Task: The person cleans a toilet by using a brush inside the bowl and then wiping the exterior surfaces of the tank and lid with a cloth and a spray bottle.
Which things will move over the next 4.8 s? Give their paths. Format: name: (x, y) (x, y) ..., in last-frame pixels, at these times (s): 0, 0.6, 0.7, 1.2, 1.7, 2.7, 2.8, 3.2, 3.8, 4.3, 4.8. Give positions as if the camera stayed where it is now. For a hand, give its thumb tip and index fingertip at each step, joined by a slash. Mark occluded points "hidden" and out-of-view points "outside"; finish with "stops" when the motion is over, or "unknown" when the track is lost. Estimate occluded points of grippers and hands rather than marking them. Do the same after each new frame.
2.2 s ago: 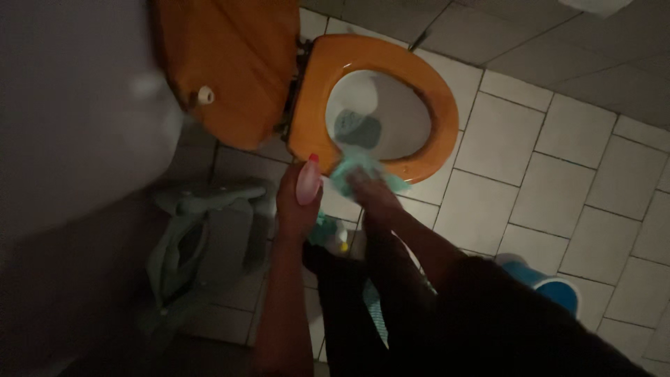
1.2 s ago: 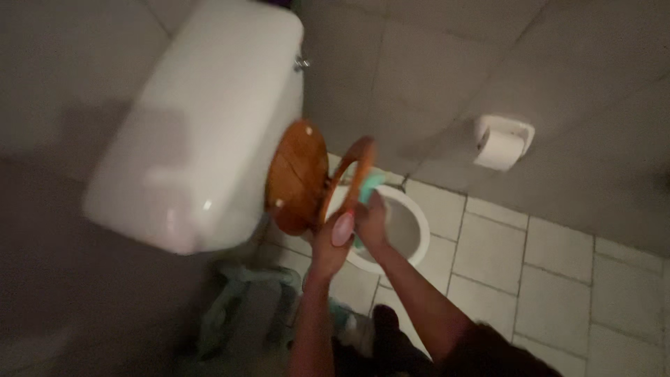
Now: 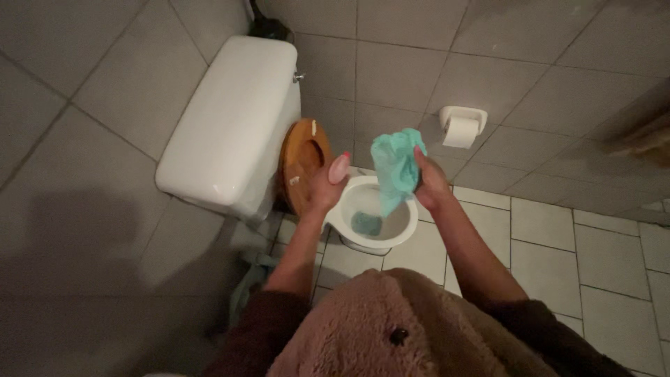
white spray bottle with pink trigger head: (338, 171) (372, 184) (373, 186) (370, 190) (367, 193) (362, 204) (361, 204) (347, 210) (309, 204) (277, 202) (271, 199)
mint green cleaning cloth: (396, 165) (387, 156) (387, 158) (386, 164) (386, 168) (377, 174) (376, 174) (369, 181) (330, 157) (294, 142) (289, 162)
left hand: (348, 175)/(341, 159) (379, 182)/(377, 173) (379, 186)/(378, 175) (374, 191)/(372, 184) (374, 193)/(371, 185) (368, 202)/(365, 193) (366, 201)/(364, 195) (356, 209)/(351, 196) (319, 203)/(308, 192) (286, 194)/(272, 183) (280, 198)/(269, 184)
right hand: (419, 147)/(402, 146) (415, 154)/(395, 149) (414, 156)/(396, 151) (413, 160)/(391, 154) (410, 161)/(391, 157) (403, 167)/(382, 161) (403, 167)/(380, 162) (391, 173)/(376, 167) (347, 148)/(337, 142) (292, 145)/(298, 140) (288, 157)/(290, 155)

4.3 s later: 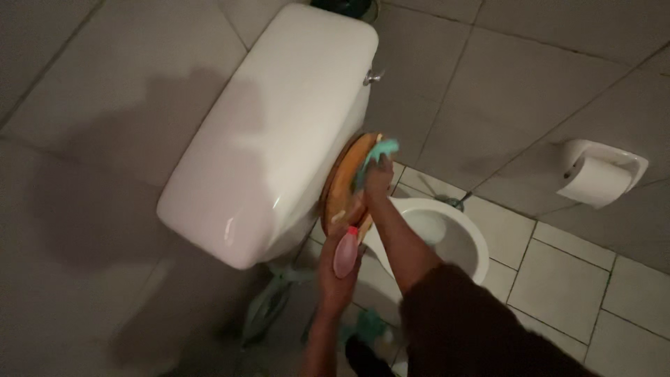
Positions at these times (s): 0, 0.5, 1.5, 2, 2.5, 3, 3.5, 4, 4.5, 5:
white spray bottle with pink trigger head: (345, 256) (337, 240) (334, 268) (336, 274) (341, 290) (350, 274) (358, 272) (366, 263) (406, 280) (516, 308)
mint green cleaning cloth: (377, 154) (365, 180) (366, 206) (356, 226) (371, 240) (379, 227) (400, 170) (392, 191) (435, 234) (482, 232)
left hand: (360, 249)/(346, 227) (349, 242)/(339, 219) (344, 267)/(334, 241) (349, 276)/(341, 248) (351, 289)/(343, 264) (360, 274)/(355, 254) (369, 274)/(362, 248) (377, 267)/(370, 246) (418, 289)/(412, 265) (542, 312)/(517, 285)
right hand: (374, 158)/(382, 153) (366, 174)/(369, 170) (339, 208)/(339, 210) (336, 241)/(336, 235) (354, 245)/(360, 236) (371, 232)/(370, 229) (404, 170)/(399, 165) (386, 194)/(388, 190) (448, 227)/(436, 222) (497, 214)/(474, 213)

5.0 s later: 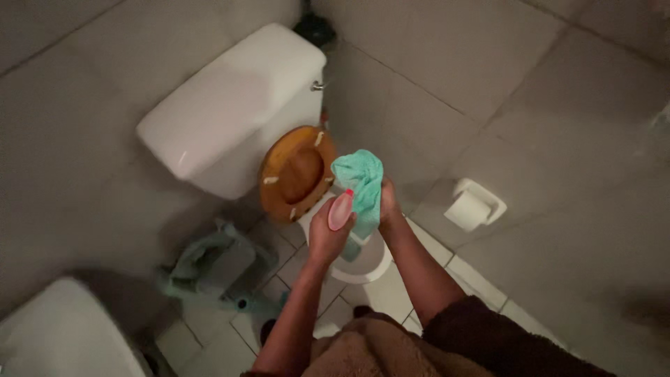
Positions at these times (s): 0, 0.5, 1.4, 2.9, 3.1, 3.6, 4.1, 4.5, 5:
white spray bottle with pink trigger head: (340, 212) (349, 210) (349, 199) (404, 265) (408, 247) (406, 231) (371, 248) (355, 255) (343, 257)
mint green cleaning cloth: (362, 183) (349, 176) (341, 171) (353, 230) (358, 231) (360, 212) (349, 219) (350, 216) (350, 197)
left hand: (355, 215)/(347, 199) (364, 215)/(351, 198) (361, 196)/(350, 189) (409, 256)/(395, 253) (410, 241)/(397, 238) (412, 220)/(397, 221) (377, 237)/(368, 237) (361, 246)/(351, 246) (346, 245)/(337, 246)
right hand: (374, 170)/(358, 167) (361, 167)/(346, 169) (353, 168)/(341, 164) (360, 221)/(346, 222) (377, 216)/(363, 227) (369, 201)/(356, 205) (352, 208)/(341, 212) (351, 207)/(342, 205) (345, 205)/(345, 193)

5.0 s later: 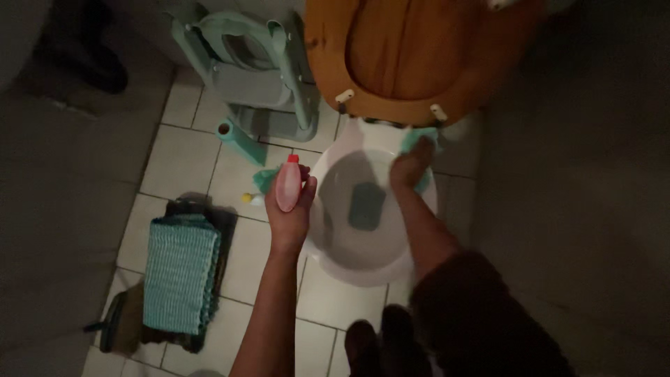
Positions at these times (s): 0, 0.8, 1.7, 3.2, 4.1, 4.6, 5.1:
white spray bottle with pink trigger head: (288, 186) (269, 196) (270, 209) (323, 164) (364, 154) (346, 289) (351, 283)
mint green cleaning cloth: (420, 147) (318, 205) (411, 157) (435, 114) (429, 98) (375, 261) (366, 258)
wooden toilet seat ring: (414, 37) (414, 37) (414, 37) (414, 37) (386, 85) hidden hidden
wooden toilet lid: (406, 40) (406, 40) (406, 40) (406, 40) (389, 55) (382, 157) (369, 170)
left hand: (312, 178)/(300, 165) (292, 191)/(281, 177) (293, 204)/(282, 190) (355, 160)/(340, 135) (390, 114)/(366, 56) (358, 247)/(357, 220) (345, 254)/(340, 231)
right hand: (402, 147)/(420, 135) (310, 233)/(301, 222) (397, 176)/(404, 152) (457, 81)/(452, 85) (441, 46)/(443, 43) (375, 220)/(373, 197) (373, 238)/(380, 235)

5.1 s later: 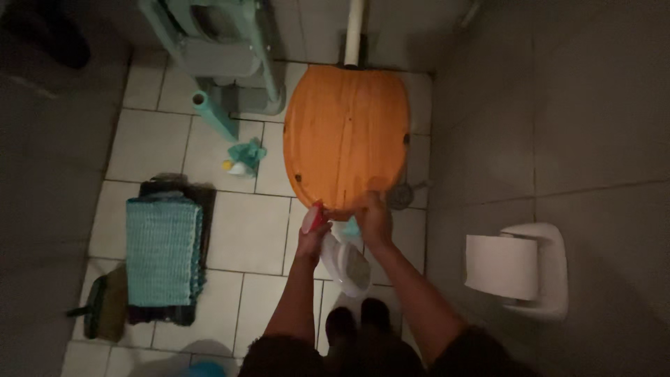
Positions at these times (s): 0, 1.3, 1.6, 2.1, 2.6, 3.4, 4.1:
white spray bottle with pink trigger head: (337, 253) (364, 114) (362, 83) (363, 88) (369, 91) (409, 121) (409, 121)
mint green cleaning cloth: (351, 226) (436, 105) (417, 101) (386, 135) (395, 132) (483, 174) (483, 174)
wooden toilet lid: (347, 139) (362, 163) stops
left hand: (330, 225)/(321, 203) (398, 100)/(357, 56) (380, 86)/(367, 62) (371, 94)/(363, 71) (376, 108)/(362, 84) outside unknown
right hand: (356, 205)/(363, 201) (470, 77)/(447, 72) (439, 79)/(427, 77) (398, 121)/(396, 117) (400, 133)/(401, 123) outside unknown

